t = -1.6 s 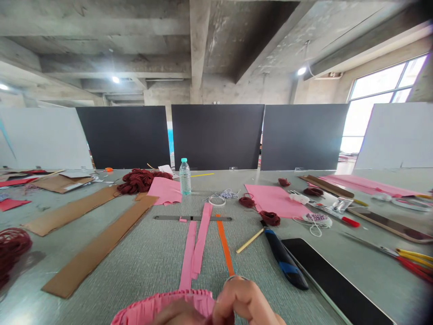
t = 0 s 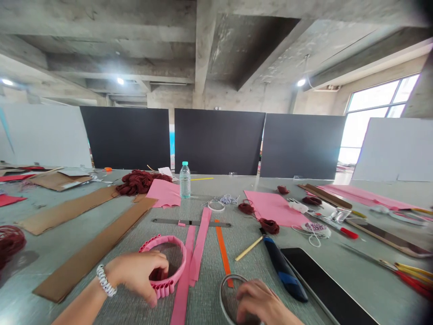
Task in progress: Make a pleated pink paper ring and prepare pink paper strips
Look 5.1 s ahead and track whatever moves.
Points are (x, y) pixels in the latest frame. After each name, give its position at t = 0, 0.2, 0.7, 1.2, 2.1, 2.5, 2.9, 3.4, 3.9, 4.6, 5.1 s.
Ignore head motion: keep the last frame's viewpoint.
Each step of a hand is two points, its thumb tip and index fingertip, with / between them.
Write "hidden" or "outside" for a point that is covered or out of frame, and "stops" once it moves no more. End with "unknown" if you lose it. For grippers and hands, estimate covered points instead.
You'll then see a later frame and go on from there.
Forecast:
pleated pink paper ring: (164, 264) (163, 259) (152, 253) (174, 235) (168, 233) (170, 234) (171, 236) (173, 237) (175, 238) stops
small pink paper piece: (181, 224) (181, 224) (182, 223) (201, 237) (195, 252) (192, 250) (188, 254) (188, 255) (195, 247) (191, 251) (191, 252)
left hand: (152, 306)/(162, 281) (151, 299)/(161, 276) (158, 266)/(159, 269) (178, 250)/(179, 256) (180, 243)/(177, 240) (183, 247)/(181, 242) (182, 249)/(182, 245) (183, 249)/(182, 249) (185, 252)/(182, 249) (190, 262)/(184, 267) (188, 264)/(183, 270)

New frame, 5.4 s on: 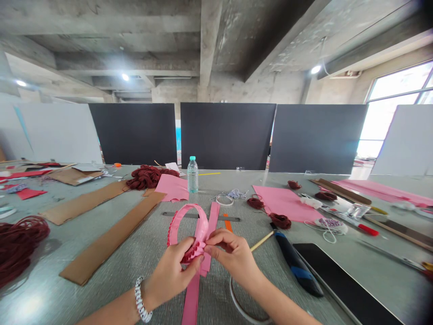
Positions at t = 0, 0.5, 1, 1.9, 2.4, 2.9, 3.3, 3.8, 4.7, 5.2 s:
pleated pink paper ring: (188, 232) (188, 233) (185, 231) (172, 229) stops
long pink paper strips: (194, 281) (194, 281) (194, 281) (194, 281) (197, 265) (198, 255) (194, 255) (220, 211) (235, 235) (235, 246)
layered pink paper strips: (211, 230) (211, 230) (211, 230) (212, 235) (218, 232) (222, 237) (226, 242) (229, 240) (239, 234) (240, 245)
left hand: (200, 255)/(195, 260) (199, 262)/(197, 261) (197, 256)/(194, 257) (193, 299)/(202, 276) outside/(201, 311) (191, 238)/(200, 236) (195, 227)/(204, 232) (228, 192)/(230, 199) (243, 217)/(251, 232) (241, 211)/(253, 235)
right hand: (206, 248)/(207, 246) (204, 255)/(213, 251) (216, 236)/(224, 248) (205, 269)/(205, 253) (217, 246)/(212, 238) (227, 222)/(215, 237) (220, 225)/(215, 237) unknown

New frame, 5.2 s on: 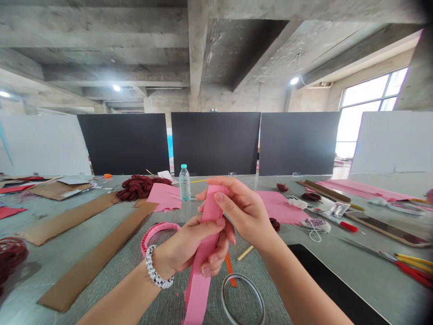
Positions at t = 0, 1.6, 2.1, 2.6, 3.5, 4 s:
long pink paper strips: (204, 253) (192, 253) (187, 240) (185, 234) (191, 241) (179, 220)
layered pink paper strips: (205, 251) (190, 253) (184, 240) (183, 234) (189, 241) (182, 220)
left hand: (224, 218)/(235, 240) (195, 188)/(205, 205) (182, 183)/(180, 193) (175, 184)/(174, 193) (188, 191)/(184, 200) (154, 177)/(177, 189)
right hand: (218, 195)/(209, 180) (240, 182)/(236, 163) (197, 234)/(177, 230) (188, 267)/(163, 223) (229, 183)/(228, 171) (194, 201)/(183, 232)

